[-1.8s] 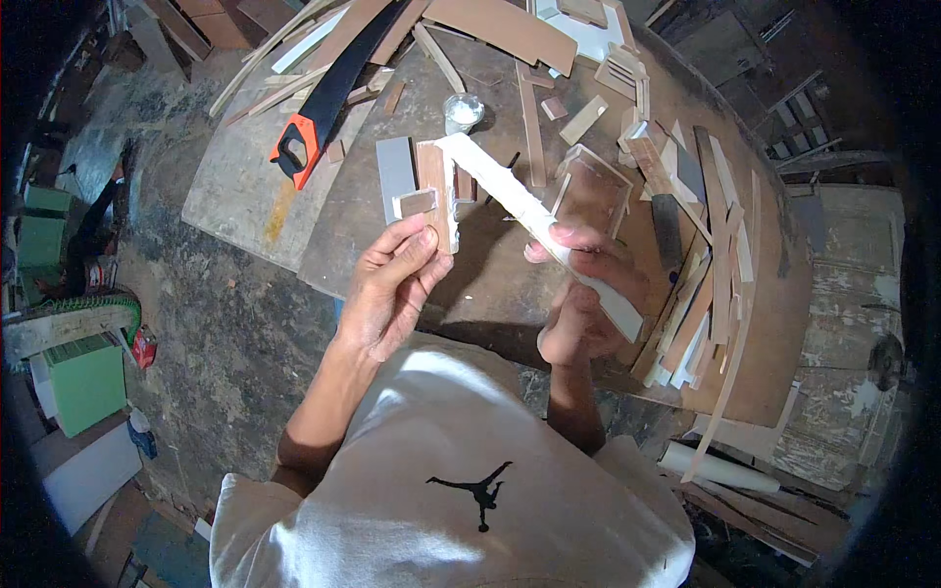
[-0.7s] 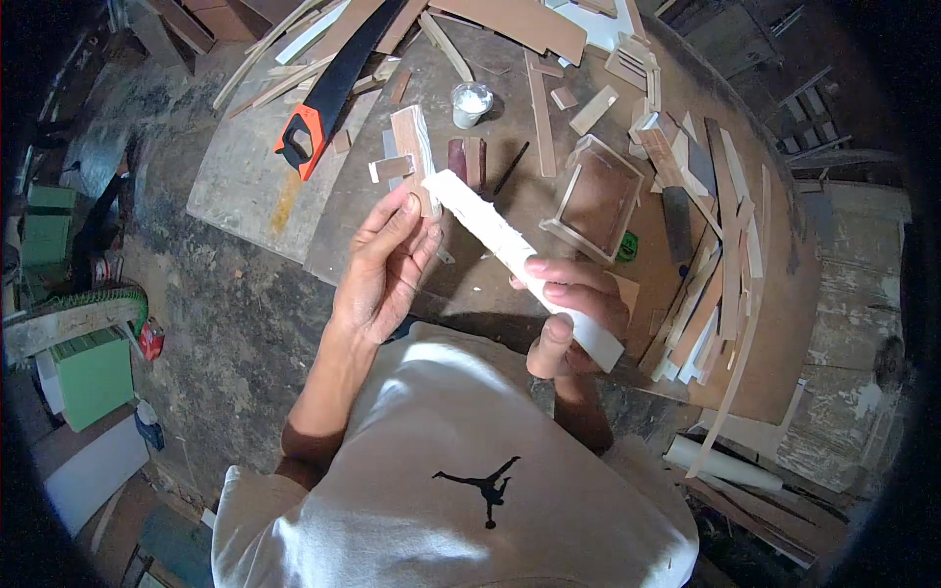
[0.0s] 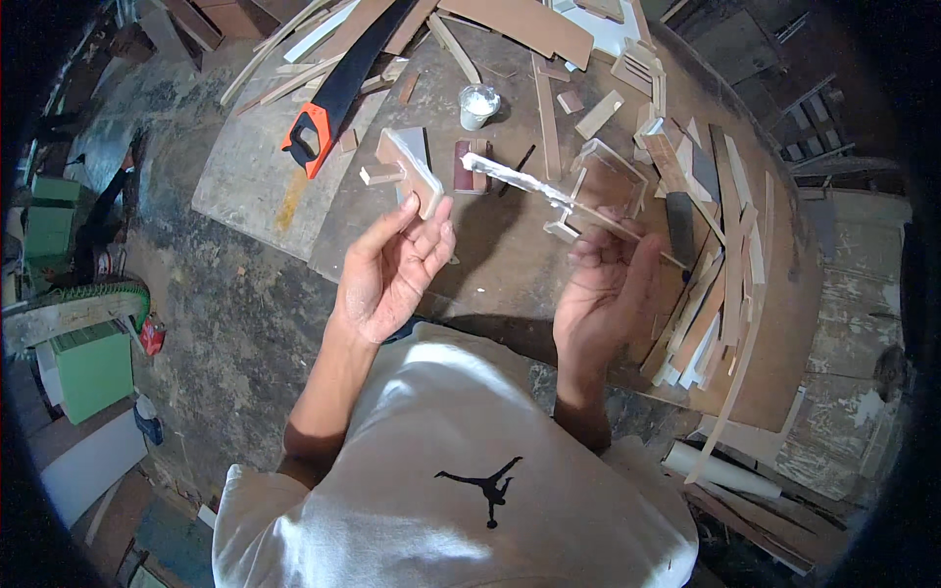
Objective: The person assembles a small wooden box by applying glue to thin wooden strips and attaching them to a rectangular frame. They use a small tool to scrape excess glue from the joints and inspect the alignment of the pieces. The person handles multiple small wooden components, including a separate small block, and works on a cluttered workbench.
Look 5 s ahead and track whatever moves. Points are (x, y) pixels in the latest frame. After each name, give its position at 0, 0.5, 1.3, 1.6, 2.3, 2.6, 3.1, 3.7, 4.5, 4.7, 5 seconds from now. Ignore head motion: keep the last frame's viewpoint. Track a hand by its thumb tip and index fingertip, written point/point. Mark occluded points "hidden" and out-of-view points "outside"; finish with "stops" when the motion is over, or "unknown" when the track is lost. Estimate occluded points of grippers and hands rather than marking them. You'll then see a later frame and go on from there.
small wooden panel with an attached leg: (409, 168) (399, 164) (395, 163) (399, 168) (404, 170) (396, 180) (363, 208) (360, 227) (372, 225) (386, 220) (383, 215)
flat white-faced glue spreader stick: (576, 206) (537, 219) (538, 236) (552, 228) (544, 264) (555, 226) (538, 231) (532, 235) (537, 245) stops
left hand: (402, 203)/(423, 190) (402, 187)/(418, 176) (400, 182)/(418, 173) (403, 187)/(417, 179) (403, 187)/(426, 191) (406, 203)/(423, 192) (409, 230)/(399, 202) (401, 254)/(391, 213) (385, 264)/(402, 240) (393, 258)/(407, 235) (397, 247)/(406, 224)
right hand: (665, 256)/(626, 225) (612, 277)/(582, 234) (586, 283)/(572, 246) (610, 277)/(593, 242) (598, 305)/(586, 278) (643, 254)/(599, 234) (624, 230)/(590, 225) (618, 219)/(581, 222) (614, 223)/(574, 224) (616, 227)/(575, 226) (620, 221)/(584, 223)

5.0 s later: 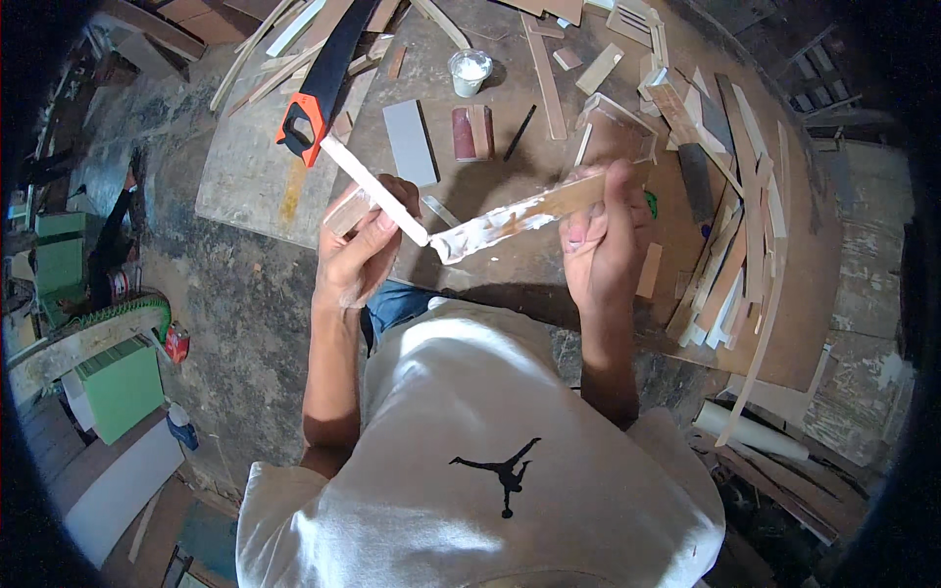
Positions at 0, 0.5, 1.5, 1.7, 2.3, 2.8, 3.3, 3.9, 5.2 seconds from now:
small wooden panel with an attached leg: (372, 194) (373, 167) (382, 159) (392, 162) (393, 159) (398, 159) (401, 161) (395, 190) (508, 205)
flat white-faced glue spreader stick: (541, 209) (571, 206) (563, 224) (563, 221) (549, 258) (546, 242) (536, 240) (585, 215) (465, 71)
left hand: (389, 226)/(398, 201) (383, 196)/(388, 164) (389, 191)/(406, 179) (397, 191)/(410, 182) (397, 187)/(409, 182) (398, 185)/(413, 176) (397, 184)/(417, 176) (418, 203)/(405, 182) (502, 239)/(518, 214)
right hand: (628, 175)/(590, 180) (666, 249)/(634, 216) (631, 269)/(620, 233) (624, 270)/(609, 240) (592, 303)/(588, 260) (577, 307)/(582, 261) (554, 307)/(567, 269) (671, 289)/(656, 243) (527, 175)/(491, 168)

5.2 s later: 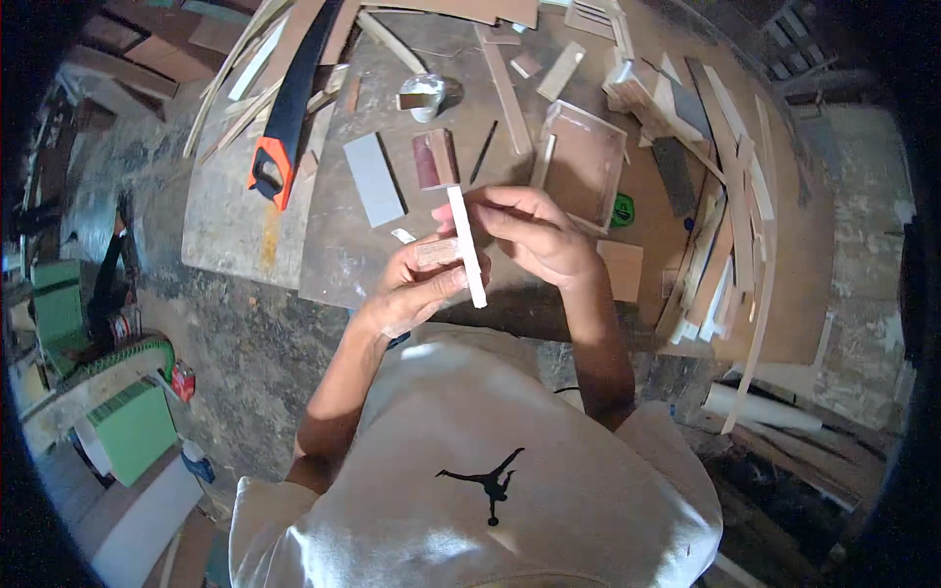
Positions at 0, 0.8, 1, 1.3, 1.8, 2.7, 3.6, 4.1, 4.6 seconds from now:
small wooden panel with an attached leg: (463, 247) (565, 182) (555, 180) (551, 183) (584, 195) (468, 238) (372, 214) (378, 219) (378, 208)
flat white-faced glue spreader stick: (415, 101) (415, 101) (415, 101) (415, 101) (415, 101) (415, 101) (442, 87) (471, 83) (482, 58)
left hand: (460, 283)/(475, 255) (499, 197)/(503, 188) (520, 205)/(519, 175) (531, 223)/(527, 169) (537, 184)/(539, 184) (451, 264)/(460, 252) (366, 241)/(373, 231) (373, 243)/(379, 234) (375, 233)/(377, 226)
right hand: (479, 215)/(444, 209) (581, 177)/(574, 176) (568, 175)/(562, 173) (563, 178)/(556, 175) (593, 194)/(589, 172) (478, 201)/(458, 182) (449, 80)/(459, 80) (457, 72)/(469, 77) (501, 49)/(505, 56)

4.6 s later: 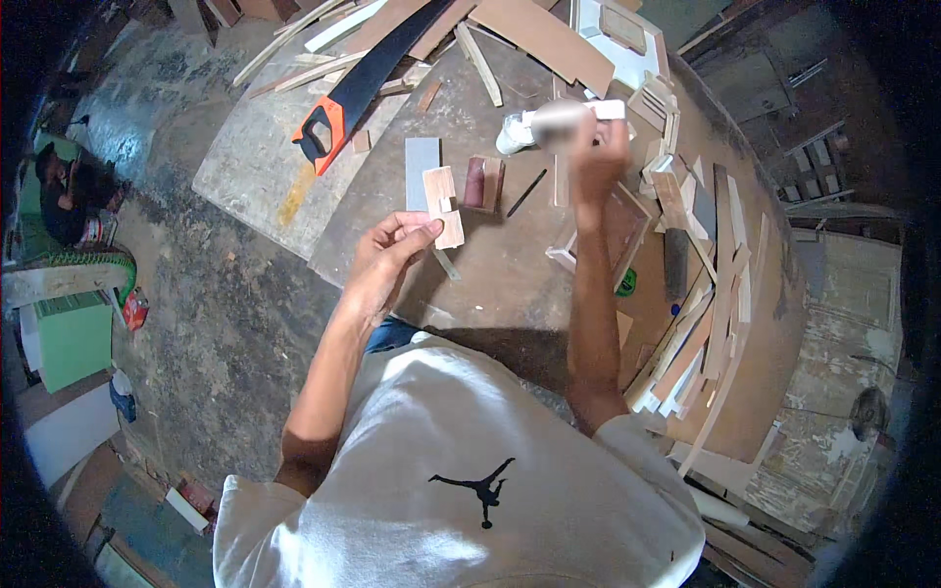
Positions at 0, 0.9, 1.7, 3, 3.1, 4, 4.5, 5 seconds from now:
small wooden panel with an attached leg: (444, 207) (471, 188) (483, 188) (481, 197) (482, 199) stops
flat white-faced glue spreader stick: (573, 113) (578, 183) (593, 175) (551, 126) stops
left hand: (435, 229)/(435, 223) (461, 214)/(459, 205) (470, 212)/(468, 204) (471, 217)/(469, 212) (471, 220)/(469, 214) stops
right hand: (590, 112)/(589, 119) (639, 183)/(625, 170) (650, 182)/(638, 174) (496, 227)/(505, 190) (494, 228)/(503, 192) (496, 231)/(500, 202) (510, 229)/(513, 196) (501, 227)/(502, 194)

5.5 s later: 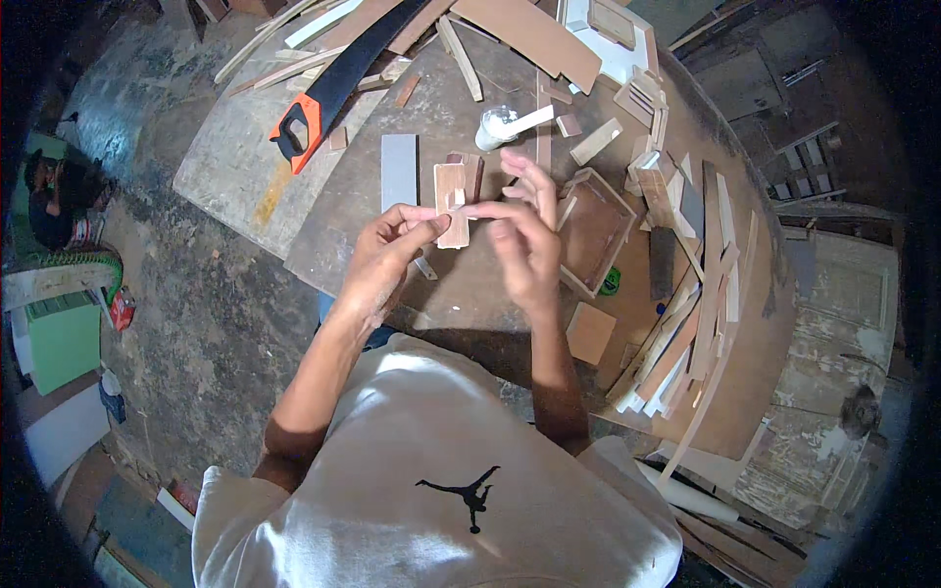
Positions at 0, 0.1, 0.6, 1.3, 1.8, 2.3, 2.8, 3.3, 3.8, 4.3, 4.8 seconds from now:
small wooden panel with an attached leg: (451, 204) (447, 204) (418, 214) (493, 231) (536, 246) (581, 235) (564, 238) stops
left hand: (442, 222)/(441, 220) (435, 221)/(436, 218) (413, 230)/(413, 231) (471, 247)/(478, 243) (510, 258)/(526, 262) (502, 241)/(506, 240) (529, 261)/(533, 223) (532, 267)/(548, 221) stops
right hand: (485, 225)/(482, 198) (516, 190)/(506, 172) (502, 150)/(510, 137) (514, 236)/(499, 211) (555, 257)/(538, 231) (595, 240)/(583, 232) (576, 238)/(569, 235) stops

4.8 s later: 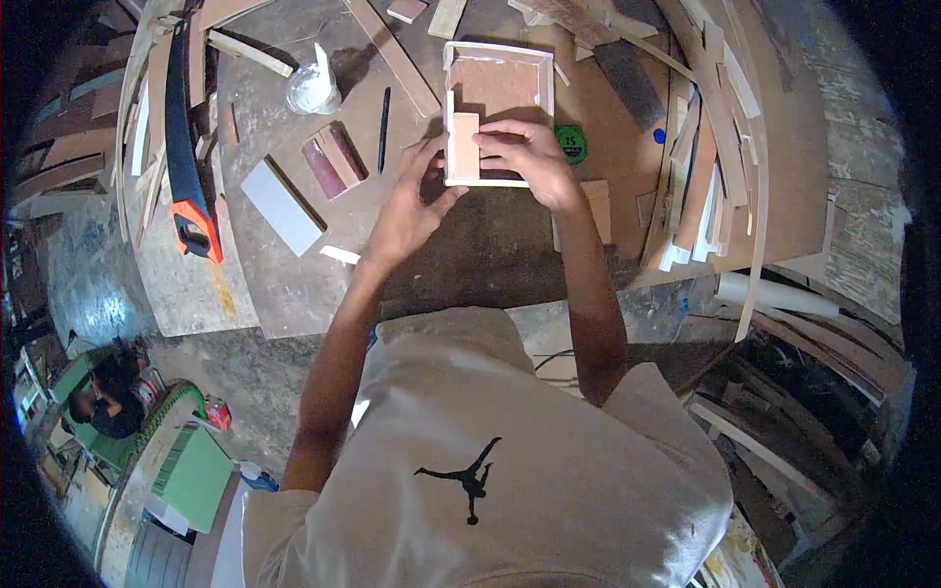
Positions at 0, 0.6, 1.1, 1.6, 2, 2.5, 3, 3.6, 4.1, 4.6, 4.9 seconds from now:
right hand: (480, 137)/(476, 133) (479, 138)/(475, 134) (478, 137)/(475, 135) (470, 142)/(474, 136) (477, 136)/(476, 129) (499, 134)/(503, 131) (468, 156)/(474, 147) stops

